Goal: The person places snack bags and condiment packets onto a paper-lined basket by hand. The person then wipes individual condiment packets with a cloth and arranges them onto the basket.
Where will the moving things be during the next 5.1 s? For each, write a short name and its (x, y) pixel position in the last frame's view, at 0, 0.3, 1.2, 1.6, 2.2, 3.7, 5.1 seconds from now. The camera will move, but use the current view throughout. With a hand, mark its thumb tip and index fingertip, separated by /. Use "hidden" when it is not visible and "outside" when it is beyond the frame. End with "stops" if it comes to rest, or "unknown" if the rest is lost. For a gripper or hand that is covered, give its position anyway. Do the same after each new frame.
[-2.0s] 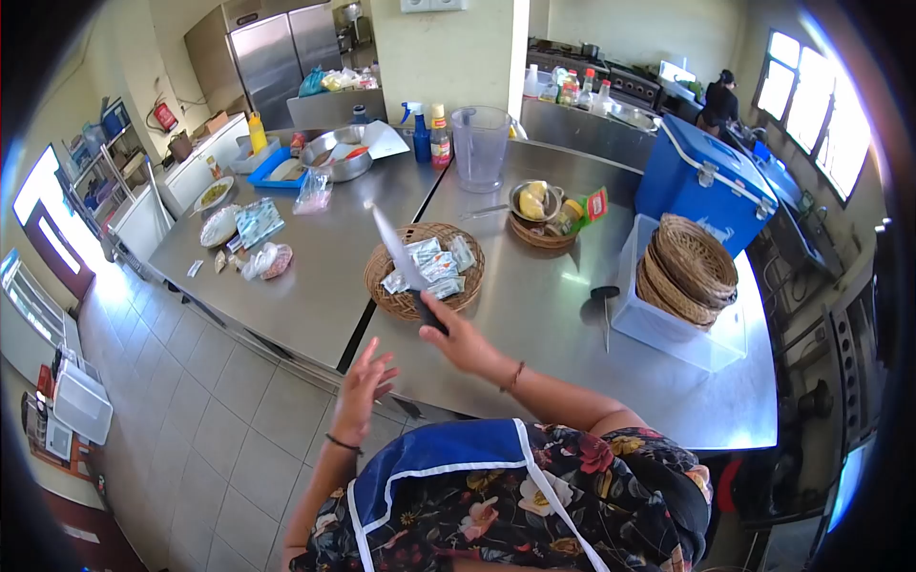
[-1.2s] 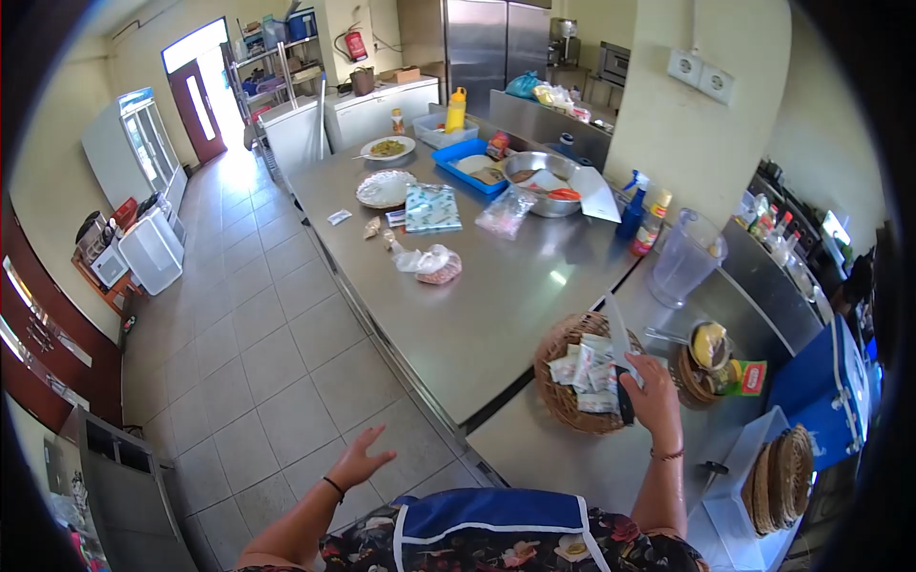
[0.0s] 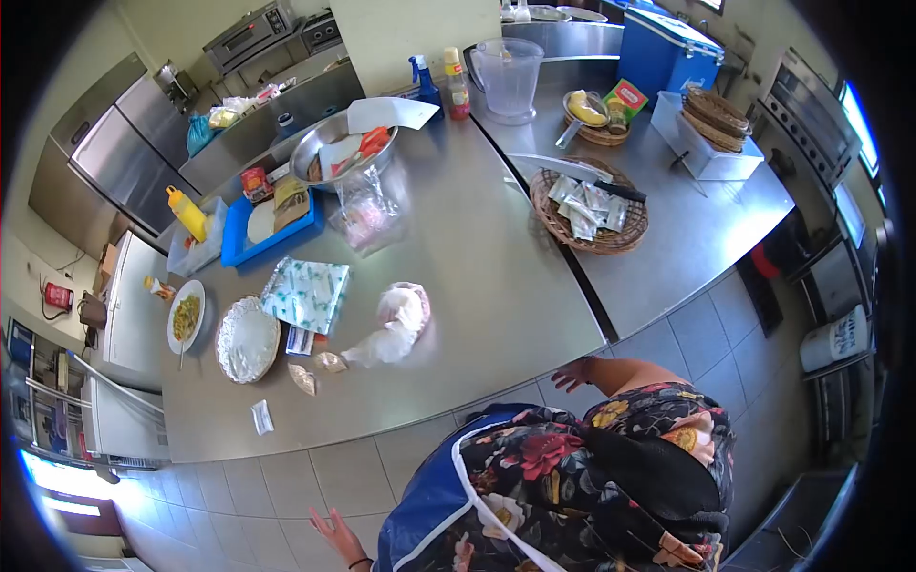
clear plastic bag with pink contents: (369, 212) (369, 212) (369, 212) (369, 212) (350, 237) (372, 148) (338, 141)
flat white packet with green print: (305, 293) (305, 293) (305, 293) (305, 293) (305, 293) (305, 293) (309, 201)
left hand: (335, 512)/(311, 508) (277, 478)/(248, 473) (252, 370)/(237, 349) (268, 371)/(257, 357) (336, 301)/(314, 262) (246, 328)/(252, 323) (266, 294)/(268, 285)
right hand: (548, 366)/(549, 369) (547, 370)/(546, 373) (438, 251)/(429, 242) (369, 235)/(346, 217) (361, 241)/(361, 241) (367, 139)/(380, 110) (335, 201)/(325, 176)

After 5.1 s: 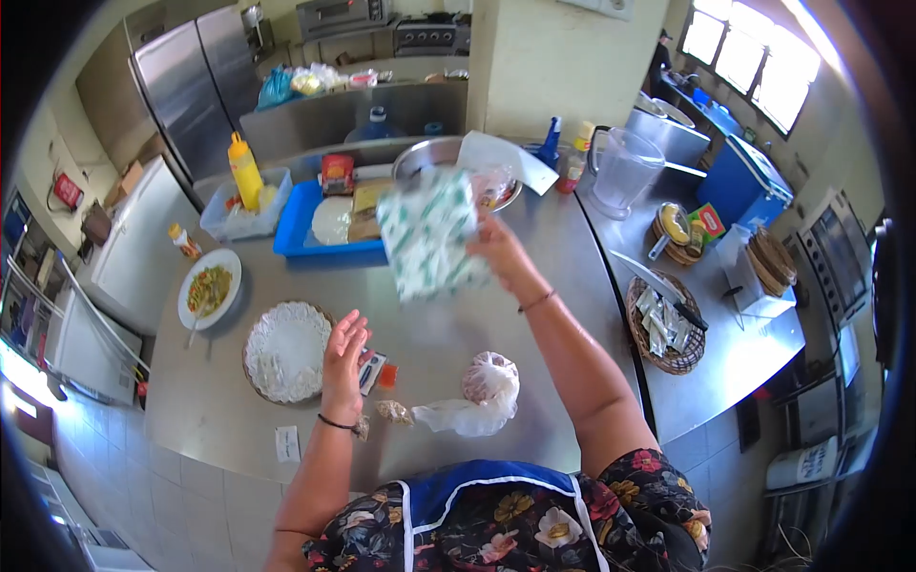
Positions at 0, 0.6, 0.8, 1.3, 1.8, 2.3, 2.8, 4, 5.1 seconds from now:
flat white packet with green print: (431, 235) (471, 184) stops
white sugar sachet: (288, 443) (288, 443) (288, 443) (288, 443) (287, 438) (261, 436) stops
pale translucent sachet: (271, 370) (271, 370) (271, 370) (271, 370) (271, 370) (271, 370) (289, 360) (328, 351) (283, 384)
left hand: (360, 329)/(355, 313) (355, 393)/(355, 381) (348, 400)/(345, 386) (313, 441)/(302, 427) (294, 449)/(274, 433) (262, 439)/(248, 421) (256, 385)/(248, 372) (267, 387)/(265, 376) (250, 387)/(234, 360)
right hand: (466, 250)/(460, 216) (479, 186)/(493, 178) (511, 208)/(513, 195) (493, 396)/(491, 370) (449, 408)/(445, 385) (275, 379)/(263, 366) (286, 366)/(286, 358) (314, 357)/(322, 351) (301, 401)/(278, 384)

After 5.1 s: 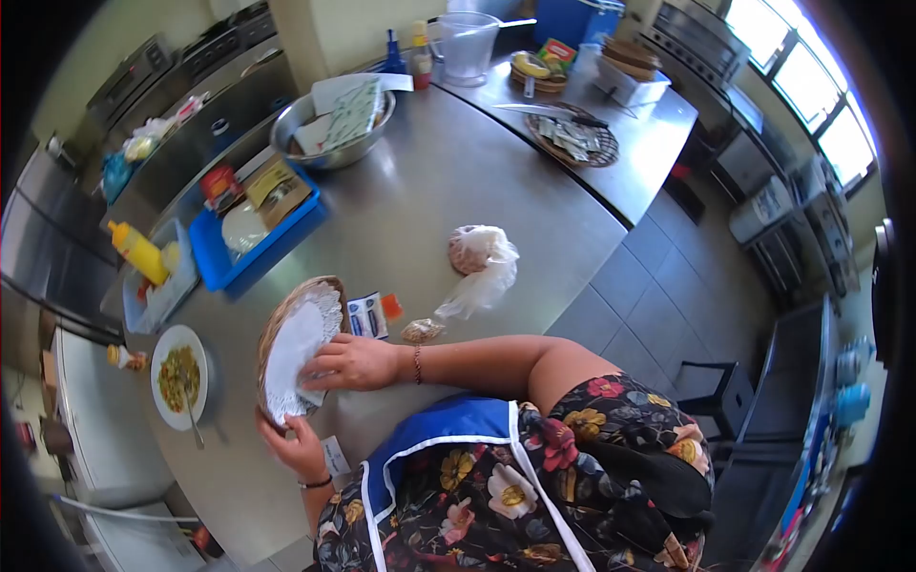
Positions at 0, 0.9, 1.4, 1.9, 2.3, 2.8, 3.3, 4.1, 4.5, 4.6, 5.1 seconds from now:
white plastic bag of peanuts: (481, 263) (481, 263) (468, 266) (460, 251) (495, 298) (471, 294) (376, 265) (224, 238) stops
wicker basket lined with paper doily: (301, 352) (294, 369) (302, 374) stops
left hand: (284, 417)/(252, 405) (284, 427)/(265, 412) (274, 430)/(241, 422) (362, 388)/(330, 366) (524, 313)/(475, 256) (488, 295)/(439, 268) (358, 264)/(343, 259) (223, 234)/(203, 256) (209, 248)/(202, 248) (262, 300)/(256, 286) (409, 403)/(392, 396)
right hand: (340, 384)/(309, 385) (322, 367)/(304, 371) (462, 255)/(458, 223) (484, 251)/(476, 233) (509, 287)/(490, 283) (482, 280)/(462, 271) (454, 255)/(437, 249) (458, 277)/(443, 265) (445, 273)/(434, 272) (415, 279)/(405, 283) (376, 310)/(363, 310)

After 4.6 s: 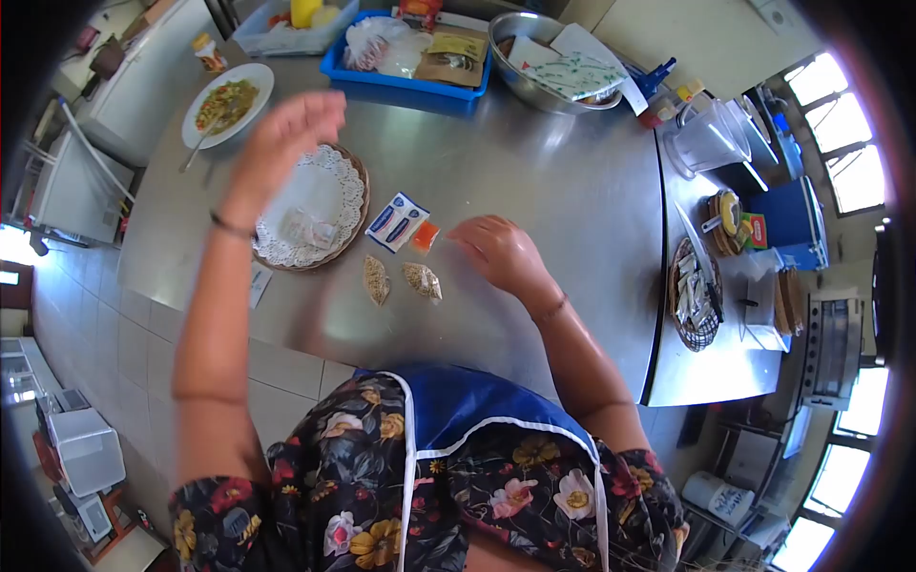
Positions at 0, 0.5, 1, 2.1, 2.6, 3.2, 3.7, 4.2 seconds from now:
blue and white packet pair: (396, 222) (403, 221) (421, 274) hidden hidden hidden hidden hidden
small orange sauce sachet: (425, 236) (425, 236) (425, 236) (425, 236) (447, 253) (518, 288) (585, 187) (535, 62)
left hand: (328, 118)/(341, 103) (347, 322)/(343, 301) (399, 275)/(388, 246) (353, 279)/(368, 256) (366, 295)/(376, 277) (363, 294)/(361, 262) (396, 293)/(382, 263) (394, 292)/(374, 263)
right hand: (467, 243)/(457, 236) (414, 227)/(405, 214) (437, 288)/(432, 263) (428, 178)/(418, 169) (439, 257)/(446, 249) (521, 293)/(515, 283) (596, 185)/(589, 185) (544, 60)/(536, 58)

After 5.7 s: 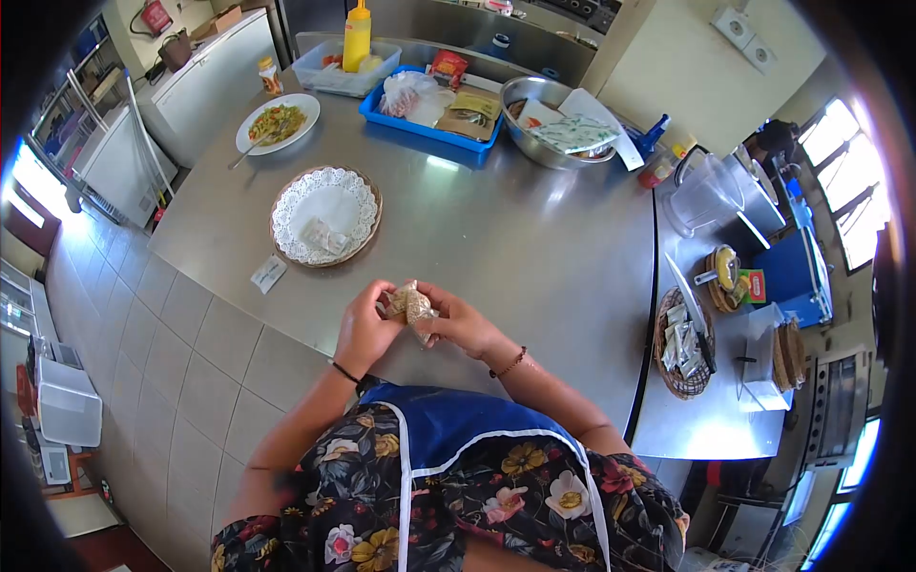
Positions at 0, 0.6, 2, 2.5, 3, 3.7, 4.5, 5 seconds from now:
white sugar sachet: (268, 273) (266, 273) (367, 185) stops
wicker basket lined with paper doily: (326, 216) (326, 216) (339, 206) (435, 105) (452, 106) (447, 107) (377, 191) (377, 191)
small clear snack bag: (396, 303) (424, 141) (418, 104) hidden hidden hidden (412, 105) (383, 154)
small clear snack bag: (419, 310) (444, 142) (426, 100) stops
left hand: (407, 313)/(394, 291) (265, 277)/(256, 254) (287, 210)/(280, 184) (289, 229)/(291, 204) (292, 233)/(293, 206) (303, 227)/(302, 201) (323, 191)/(321, 170) (328, 193)/(327, 174)
right hand: (417, 325)/(407, 291) (424, 153)/(439, 133) (391, 220)/(391, 220) (464, 137)/(459, 140) (470, 153)/(478, 158) (463, 136)/(488, 132) (426, 118)/(436, 122) (422, 122)/(428, 119)

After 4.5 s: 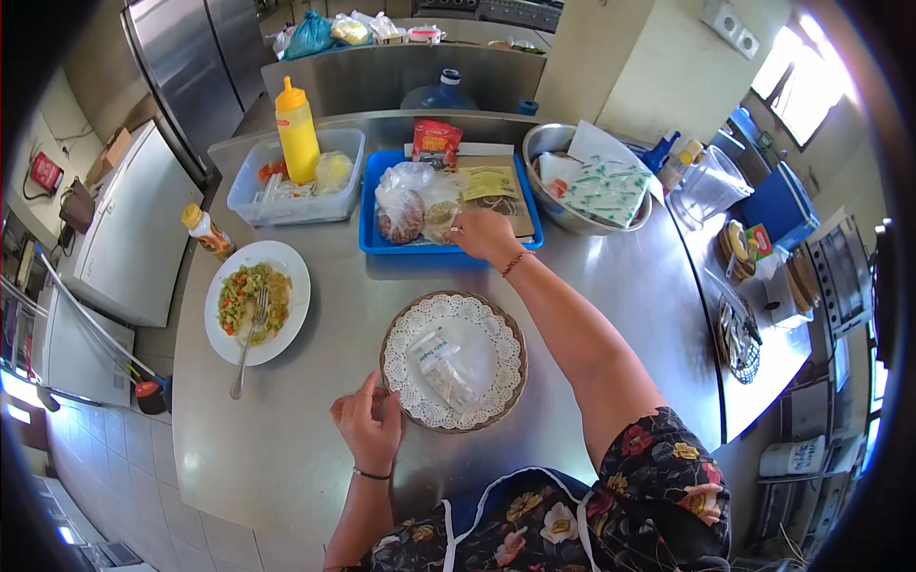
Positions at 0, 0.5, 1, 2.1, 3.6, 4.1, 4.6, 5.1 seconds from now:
white sugar sachet: (428, 347) (428, 347) (428, 347) (428, 347) (428, 347) (417, 360) (422, 355) (393, 363)
small clear snack bag: (442, 229) (427, 390) stops
small clear snack bag: (442, 210) (442, 210) (448, 227) (431, 414) stops
right hand: (451, 230)/(459, 228) (460, 246)/(459, 234) (453, 236)/(453, 218) (448, 398)/(440, 369) (485, 365)/(477, 348) (428, 377)/(418, 366) (431, 358)/(431, 347) (432, 346)/(418, 321)

